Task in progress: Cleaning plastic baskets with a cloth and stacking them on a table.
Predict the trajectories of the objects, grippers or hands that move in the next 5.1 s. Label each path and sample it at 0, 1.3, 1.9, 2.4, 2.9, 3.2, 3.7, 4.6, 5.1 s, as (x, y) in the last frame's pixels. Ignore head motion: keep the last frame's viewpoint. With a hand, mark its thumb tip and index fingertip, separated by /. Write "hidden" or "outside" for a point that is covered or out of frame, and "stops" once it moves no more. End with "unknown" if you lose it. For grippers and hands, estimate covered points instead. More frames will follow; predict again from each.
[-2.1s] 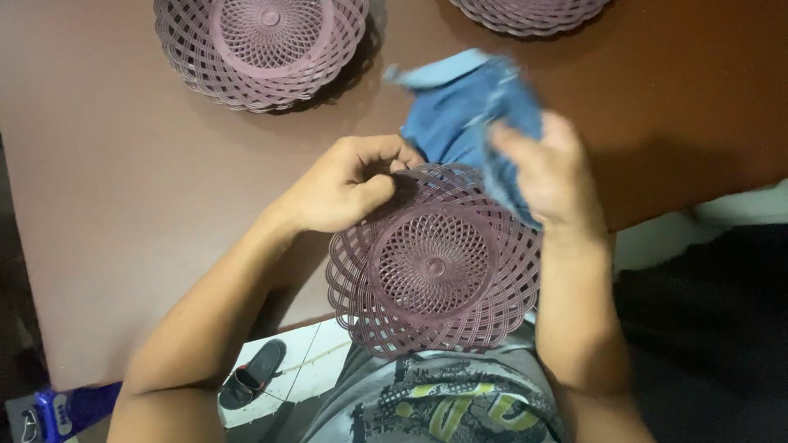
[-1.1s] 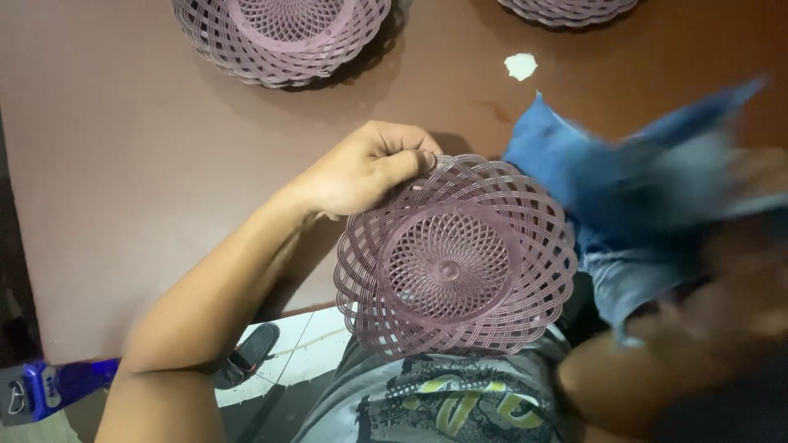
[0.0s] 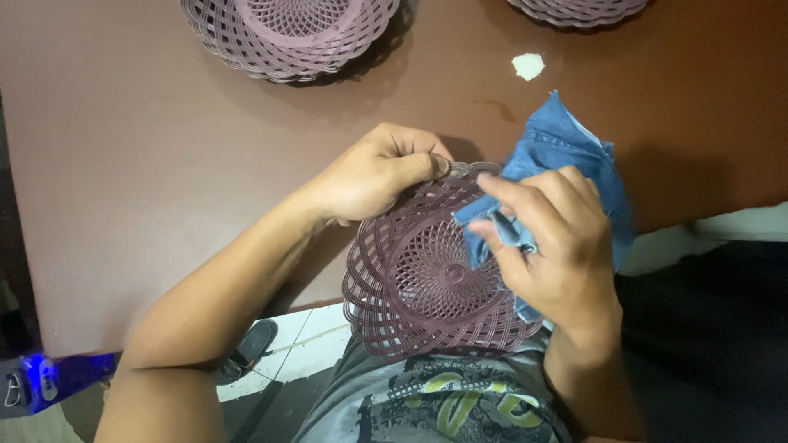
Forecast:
purple woven plastic basket: (452, 265) (455, 274) (458, 274) (458, 268) (475, 258) (475, 258) (478, 256) (501, 245) (502, 246)
blue denim cloth: (566, 178) (574, 204) (577, 206) (582, 197) (594, 209) (601, 213) (594, 214) (601, 232) (593, 236)
left hand: (444, 163)/(452, 183) (449, 175)/(445, 199) (447, 176)/(448, 200) (453, 193)/(464, 194) (457, 177)/(488, 192) (467, 163)/(494, 200) (454, 170)/(474, 197) (441, 201)/(468, 209) (443, 193)/(464, 211)
right hand: (482, 209)/(485, 190) (467, 186)/(470, 194) (492, 171)/(490, 175) (517, 177)/(539, 172) (461, 177)/(480, 181) (504, 165)/(526, 172) (469, 172)/(472, 179) (456, 248)/(447, 248) (439, 247)/(434, 239)

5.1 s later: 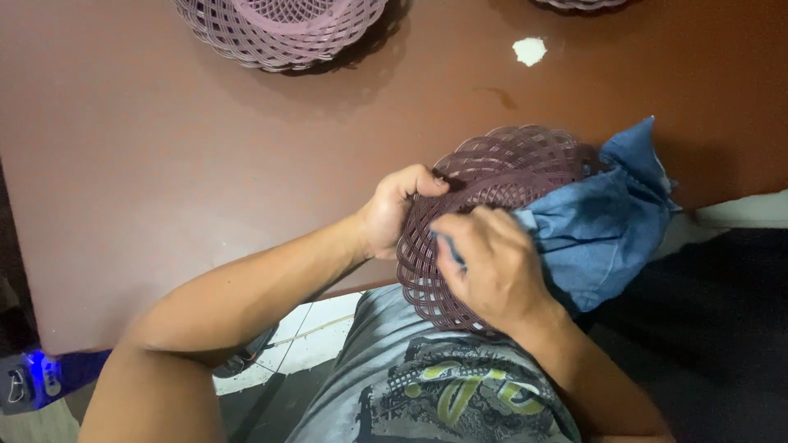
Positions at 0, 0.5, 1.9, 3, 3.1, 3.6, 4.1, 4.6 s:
purple woven plastic basket: (505, 234) (500, 180) (481, 108) (472, 108) (471, 111) (474, 107) (478, 120) (475, 119)
blue denim cloth: (597, 221) (600, 197) (582, 181) (589, 170) (579, 171) (592, 169) (589, 181) (642, 186)
left hand: (445, 182)/(466, 199) (414, 152)/(454, 150) (383, 92)/(408, 96) (378, 99)/(397, 102) (377, 101)/(396, 104) (381, 115)/(411, 93) (382, 118)/(406, 118) (382, 112)/(413, 106)
right hand: (442, 237)/(437, 229) (446, 153)/(446, 152) (422, 145)/(413, 150) (413, 98)/(407, 97) (415, 147)/(405, 142) (415, 78)/(414, 80) (420, 176)/(426, 179) (509, 170)/(508, 173)

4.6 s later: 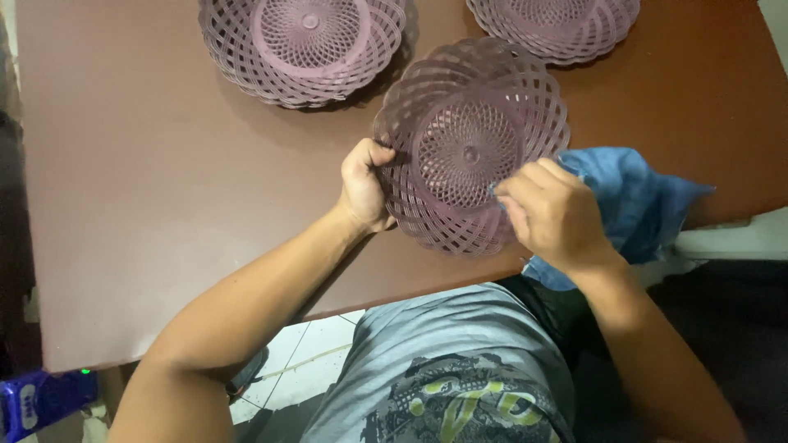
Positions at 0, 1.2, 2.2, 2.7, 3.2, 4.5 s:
blue denim cloth: (616, 206) (584, 195) (586, 205) (588, 214) (619, 211) (578, 216)
left hand: (392, 141)/(418, 136) (396, 164)/(407, 152) (407, 160)/(418, 149) (402, 160)/(412, 153) (417, 164)/(426, 150) (407, 171)/(414, 165)
right hand: (502, 192)/(501, 195) (426, 168)/(416, 170) (480, 102)/(467, 101) (454, 219)/(445, 222) (536, 144)/(532, 144) (449, 189)/(429, 178)

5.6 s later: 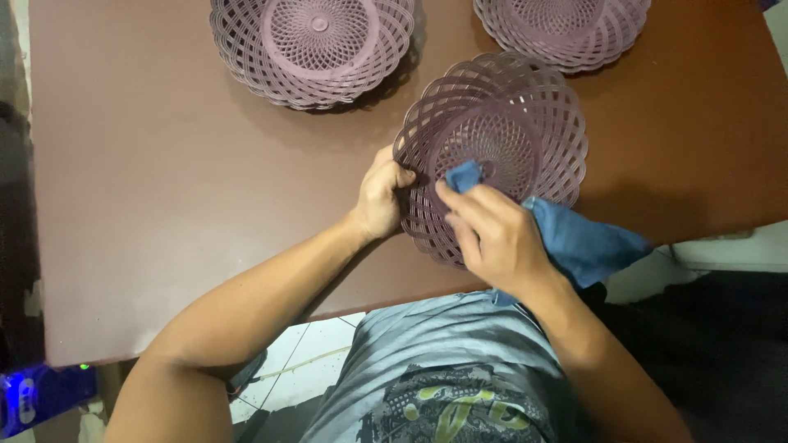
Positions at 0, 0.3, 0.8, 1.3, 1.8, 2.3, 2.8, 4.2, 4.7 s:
blue denim cloth: (569, 244) (565, 250) (550, 240) (522, 235) (540, 237) (539, 270) (526, 246) (550, 274) (502, 245)
left hand: (413, 171)/(416, 171) (411, 169)/(414, 171) (412, 172)/(414, 175) (415, 180)/(408, 171) (410, 177)/(418, 171) (418, 180)/(423, 172) (410, 168)/(433, 134) (411, 121)/(428, 105) (403, 125)/(424, 108)
right hand: (456, 210)/(439, 191) (512, 181)/(507, 169) (424, 189)/(416, 175) (481, 108)/(480, 111) (437, 149)/(434, 155) (515, 172)/(522, 178) (437, 130)/(438, 130) (467, 232)/(466, 233) (457, 98)/(458, 104)

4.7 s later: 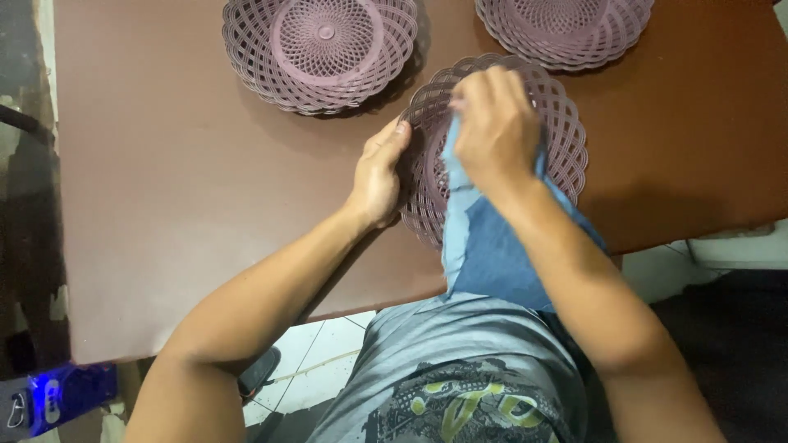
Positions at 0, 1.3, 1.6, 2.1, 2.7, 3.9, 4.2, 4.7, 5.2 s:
purple woven plastic basket: (491, 160) (502, 156) (504, 167) (500, 166) (502, 163) (523, 174) (527, 167) stops
blue denim cloth: (507, 240) (498, 217) (520, 219) (522, 198) (517, 223) (463, 224) (483, 220) (495, 178) (510, 233)
left hand: (407, 123)/(428, 106) (417, 127)/(437, 127) (439, 149)/(442, 120) (432, 132)/(448, 119) (418, 131)/(434, 120) (430, 145)/(431, 146) (468, 173)/(463, 153) (453, 147)/(452, 157) (453, 163)/(454, 154)
right hand: (460, 95)/(462, 102) (445, 45)/(430, 47) (480, 56)/(493, 25) (477, 146)/(508, 92) (474, 227)/(465, 194) (445, 221)/(442, 188) (506, 196)/(507, 174) (499, 121)/(498, 109) (512, 236)/(502, 223)

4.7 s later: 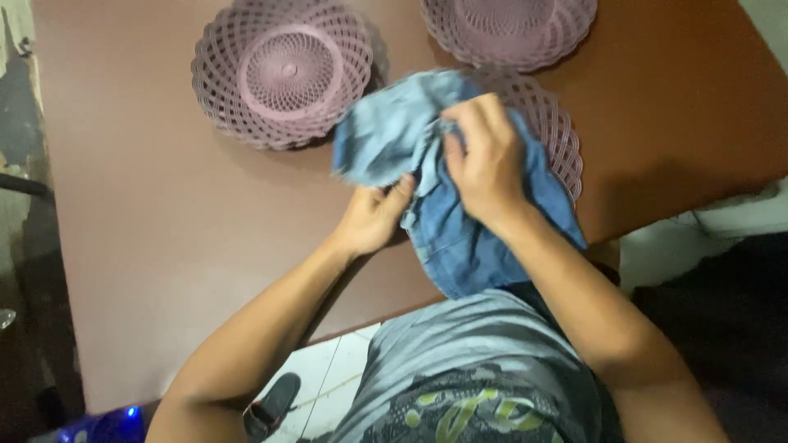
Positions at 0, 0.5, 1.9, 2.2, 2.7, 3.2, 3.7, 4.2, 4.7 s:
purple woven plastic basket: (486, 166) (492, 163) (491, 159) (489, 163) (473, 164) (475, 156) (471, 164) (465, 167) (461, 173)
blue denim cloth: (458, 185) (485, 235) (541, 189) (502, 177) (470, 210) (543, 178) (470, 212) (548, 189) (486, 177)
left hand: (409, 161)/(416, 169) (420, 174)/(421, 165) (404, 155)/(420, 152) (401, 161)/(412, 169) (363, 151)/(383, 174) (379, 152)/(395, 155) (359, 144)/(376, 173) (370, 148)/(388, 154) (354, 148)/(372, 177)
right hand: (453, 129)/(450, 118) (488, 238)/(475, 227) (561, 156)/(563, 145) (470, 95)/(464, 83) (410, 240)/(407, 207) (514, 120)/(527, 108) (391, 206)/(390, 201) (521, 162)/(534, 154) (392, 164)/(394, 154)

